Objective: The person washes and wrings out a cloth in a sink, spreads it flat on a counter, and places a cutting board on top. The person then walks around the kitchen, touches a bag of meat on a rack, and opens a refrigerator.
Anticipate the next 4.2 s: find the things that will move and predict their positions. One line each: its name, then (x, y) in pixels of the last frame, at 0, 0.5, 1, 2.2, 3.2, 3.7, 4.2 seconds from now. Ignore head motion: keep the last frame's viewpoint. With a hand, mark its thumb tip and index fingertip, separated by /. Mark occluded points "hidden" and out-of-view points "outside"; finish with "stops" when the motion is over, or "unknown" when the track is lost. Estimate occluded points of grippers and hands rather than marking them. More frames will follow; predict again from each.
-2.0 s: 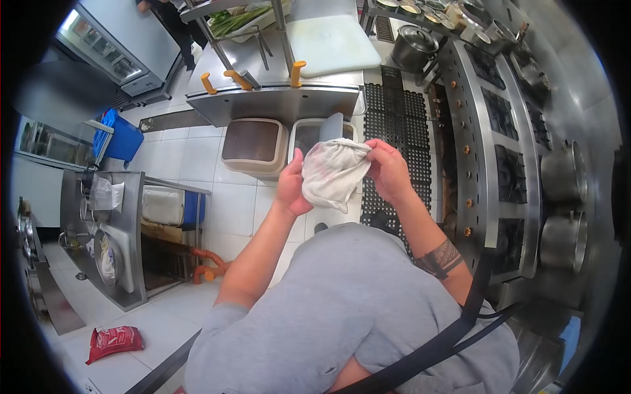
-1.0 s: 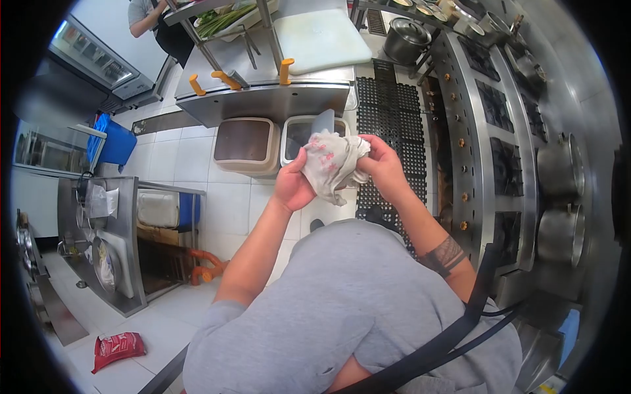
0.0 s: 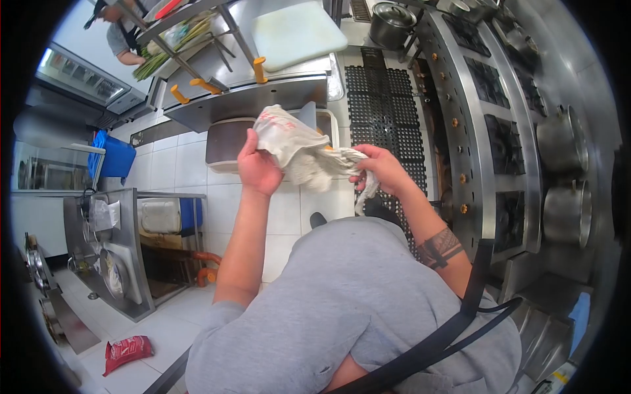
white cloth with red print: (291, 144) (338, 142) (391, 165) (408, 148) (411, 179) (349, 149) (358, 163)
plain white cloth: (353, 169) (464, 159) (490, 158) (427, 113) (441, 120) (438, 112) (431, 115)
left hand: (251, 129)/(277, 117) (320, 119)/(342, 119) (386, 142)/(387, 143) (394, 118)/(396, 118) (403, 141)/(411, 137) (343, 124)/(337, 133) (348, 126)/(349, 130)
right hand: (358, 167)/(349, 153) (464, 156)/(465, 156) (492, 156)/(492, 152) (419, 114)/(421, 108) (448, 95)/(439, 84) (462, 97)/(459, 77) (455, 111)/(448, 98)

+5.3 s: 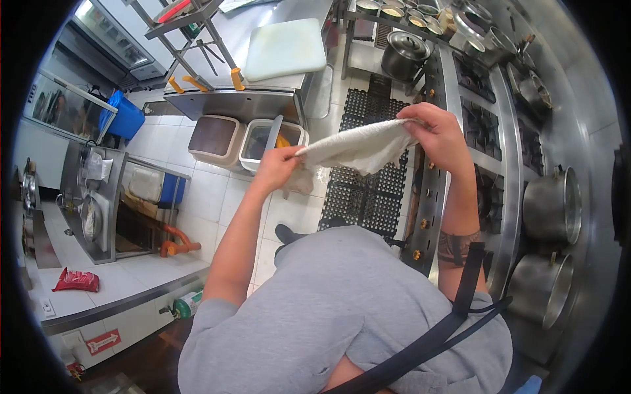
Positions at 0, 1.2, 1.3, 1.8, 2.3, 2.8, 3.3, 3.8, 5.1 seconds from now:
white cloth with red print: (299, 181) (321, 187) (325, 188) (316, 199) (308, 210) (291, 207) (201, 227) (165, 221) (120, 134)
plain white cloth: (360, 146) (357, 158) (364, 164) (417, 191) (456, 219) (456, 214) hidden hidden hidden
left hand: (301, 160)/(304, 149) (344, 157)/(345, 150) (345, 162)/(351, 154) (329, 181)/(330, 181) (319, 192)/(318, 194) (294, 192)/(295, 187) (192, 228)/(192, 209) (165, 228)/(160, 218) (118, 148)/(120, 148)
right hand: (411, 125)/(404, 115) (371, 156)/(363, 133) (375, 160)/(367, 140) (429, 180)/(431, 173) (449, 241)/(457, 239) (406, 206)/(409, 200) (216, 221)/(209, 209) (165, 213)/(172, 213) (118, 124)/(121, 123)

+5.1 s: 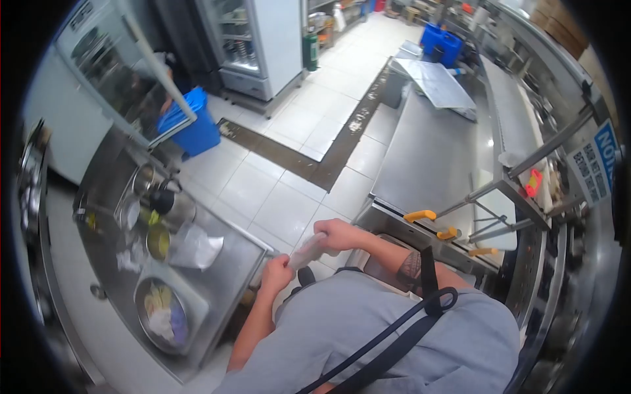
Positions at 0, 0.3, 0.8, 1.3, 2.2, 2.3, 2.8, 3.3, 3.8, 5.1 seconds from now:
white cloth with red print: (308, 251) (317, 198) (336, 147) (365, 99) (422, 92) (428, 92) (461, 96) (433, 116) (465, 94) (437, 148)
left hand: (288, 267)/(289, 264) (281, 198)/(284, 197) (307, 126)/(312, 125) (347, 85)/(350, 85) (414, 77)/(417, 76) (419, 79)/(422, 78) (446, 87)/(452, 85) (430, 93)/(431, 95) (453, 73)/(456, 73) (420, 120)/(425, 124)
right hand: (321, 243)/(321, 237) (337, 209)/(340, 205) (358, 152)/(360, 151) (373, 111)/(375, 114) (450, 109)/(454, 110) (457, 109)/(461, 109) (469, 110)/(475, 106) (411, 128)/(416, 133) (450, 115)/(457, 115) (411, 159)/(416, 159)

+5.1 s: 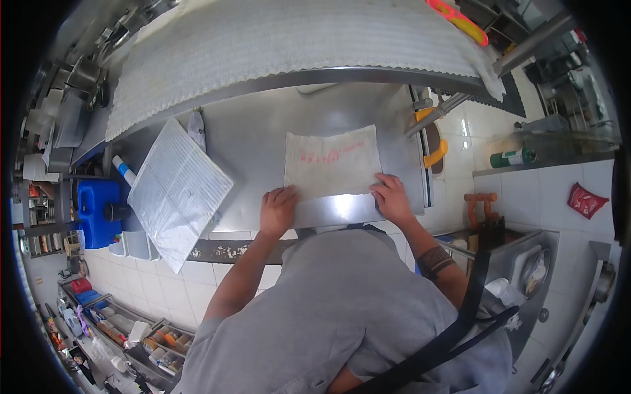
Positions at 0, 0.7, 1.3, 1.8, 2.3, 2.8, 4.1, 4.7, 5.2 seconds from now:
white cloth with red print: (333, 163) (342, 150) (340, 121) (339, 176) (337, 176) (340, 178) (342, 173) stops
white cutting board: (317, 88) (317, 88) (317, 88) (317, 88) (317, 88) (317, 88) hidden (327, 112) (325, 113)
left hand: (294, 204)/(296, 195) (265, 166)/(268, 160) (269, 148)/(273, 143) (296, 223)/(301, 217) (305, 204)/(304, 187) (306, 174)/(307, 156) (291, 100)/(281, 95) (286, 101)/(277, 98) (284, 80)/(279, 83)
right hand: (378, 194)/(375, 188) (416, 148)/(414, 141) (422, 131)/(416, 125) (396, 202)/(394, 201) (370, 185)/(369, 170) (371, 187)/(370, 172) (384, 73)/(386, 69) (373, 84)/(375, 80) (365, 86)/(366, 83)

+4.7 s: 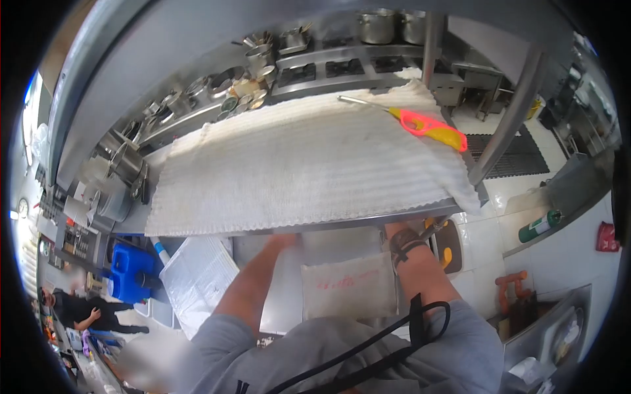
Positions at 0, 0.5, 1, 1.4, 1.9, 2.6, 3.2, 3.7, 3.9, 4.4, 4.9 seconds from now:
white cutting board: (337, 230) (337, 231) (338, 231) (338, 231) (343, 268) (350, 283) (352, 277) (347, 250) stops
left hand: (301, 221)/(294, 216) (300, 199)/(297, 201) (295, 196)/(296, 200) (292, 228)/(295, 232) (294, 291)/(297, 297) (308, 336)/(293, 297) (306, 333)/(289, 295) outside outside outside outside
right hand: (379, 200)/(381, 196) (372, 203)/(373, 199) (377, 198)/(379, 195) (385, 224)/(385, 222) (397, 294)/(407, 286) (396, 328)/(400, 294) (397, 326)/(397, 290) (312, 370)/(305, 357) (316, 384)/(311, 372) (275, 381)/(273, 372) (218, 371)/(217, 366)

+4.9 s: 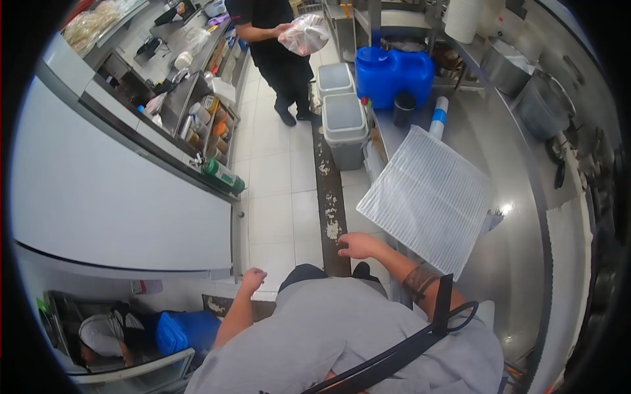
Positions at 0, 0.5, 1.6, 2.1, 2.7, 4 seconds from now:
plastic bag of meat: (305, 34) (305, 34) (305, 34) (305, 34) (457, 121) (416, 146)
left hand: (267, 273)/(264, 273) (270, 250)/(268, 252) (271, 213)/(269, 214) (269, 216)/(267, 217) (278, 246)/(275, 247) (277, 206)/(276, 207)
right hand: (341, 253)/(342, 243) (332, 252)/(340, 246) (337, 276)/(341, 281) (359, 189)/(358, 195) (468, 139)/(475, 139) (462, 204)/(468, 195)

